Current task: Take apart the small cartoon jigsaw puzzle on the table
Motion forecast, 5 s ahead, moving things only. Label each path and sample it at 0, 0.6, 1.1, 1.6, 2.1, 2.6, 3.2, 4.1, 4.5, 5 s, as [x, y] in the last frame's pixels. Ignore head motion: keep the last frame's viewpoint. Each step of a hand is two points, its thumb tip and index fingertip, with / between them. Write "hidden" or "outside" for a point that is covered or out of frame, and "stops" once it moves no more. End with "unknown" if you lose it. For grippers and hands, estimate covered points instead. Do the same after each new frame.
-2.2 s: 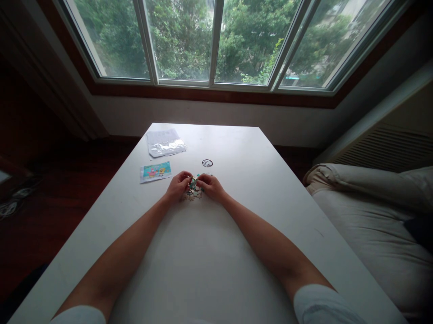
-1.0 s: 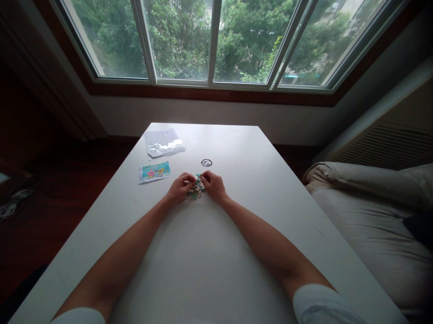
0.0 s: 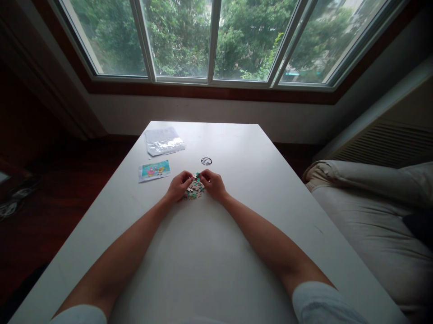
left hand: [194, 179]/[193, 179] [191, 177]/[190, 181] [183, 173]/[184, 177] [186, 175]/[187, 178] [192, 180]/[192, 181] [193, 181]/[192, 183] [186, 176]/[186, 180] [188, 179]/[189, 177] [203, 201]/[204, 179] [196, 188]/[202, 185]
right hand: [200, 177]/[200, 178] [200, 178]/[199, 177] [186, 201]/[183, 197] [190, 187]/[188, 187] [196, 182]/[194, 181] [195, 183]/[194, 182] [188, 204]/[187, 198] [202, 178]/[197, 177] [211, 173]/[206, 171] [209, 174]/[205, 173]

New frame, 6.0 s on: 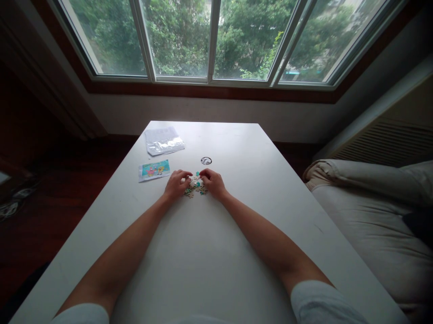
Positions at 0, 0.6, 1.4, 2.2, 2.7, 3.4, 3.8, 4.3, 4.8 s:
left hand: [189, 179]/[193, 176] [192, 184]/[194, 177] [182, 174]/[187, 172] [184, 172]/[185, 167] [180, 178]/[184, 169] [181, 193]/[190, 183] [182, 183]/[189, 181] [181, 178]/[185, 174] [198, 192]/[198, 178]

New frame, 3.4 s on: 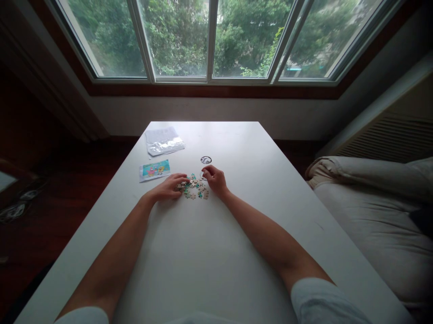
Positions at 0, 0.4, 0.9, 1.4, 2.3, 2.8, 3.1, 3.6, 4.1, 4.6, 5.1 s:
left hand: [181, 192]/[190, 182] [182, 182]/[189, 180] [181, 177]/[185, 174] [198, 191]/[198, 177] [204, 190]/[207, 186] [201, 188]/[201, 187] [200, 188]/[200, 186] [197, 183]/[196, 185] [186, 172]/[186, 174] [188, 177]/[190, 176] [181, 198]/[185, 182]

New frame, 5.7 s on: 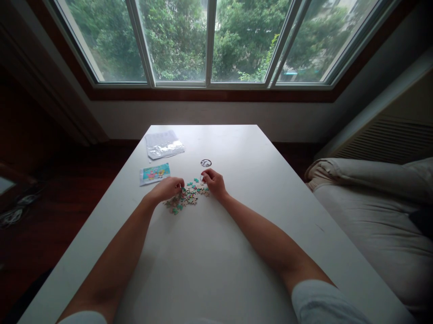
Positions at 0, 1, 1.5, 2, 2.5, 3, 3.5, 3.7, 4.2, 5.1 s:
small cartoon jigsaw puzzle: [186, 196] [182, 197] [186, 195] [187, 196] [184, 190] [186, 184] [189, 187] stops
left hand: [181, 189]/[184, 190] [178, 187]/[180, 185] [177, 196]/[179, 187] [207, 204]/[200, 185] [201, 187]/[197, 178] [190, 192]/[189, 178] [198, 193]/[198, 177] [198, 193]/[199, 178] [201, 193]/[201, 181] [205, 202]/[209, 189]
right hand: [205, 174]/[202, 176] [190, 191]/[185, 182] [194, 178]/[189, 176] [221, 164]/[214, 165] [220, 164]/[215, 164] [217, 164]/[212, 166] stops

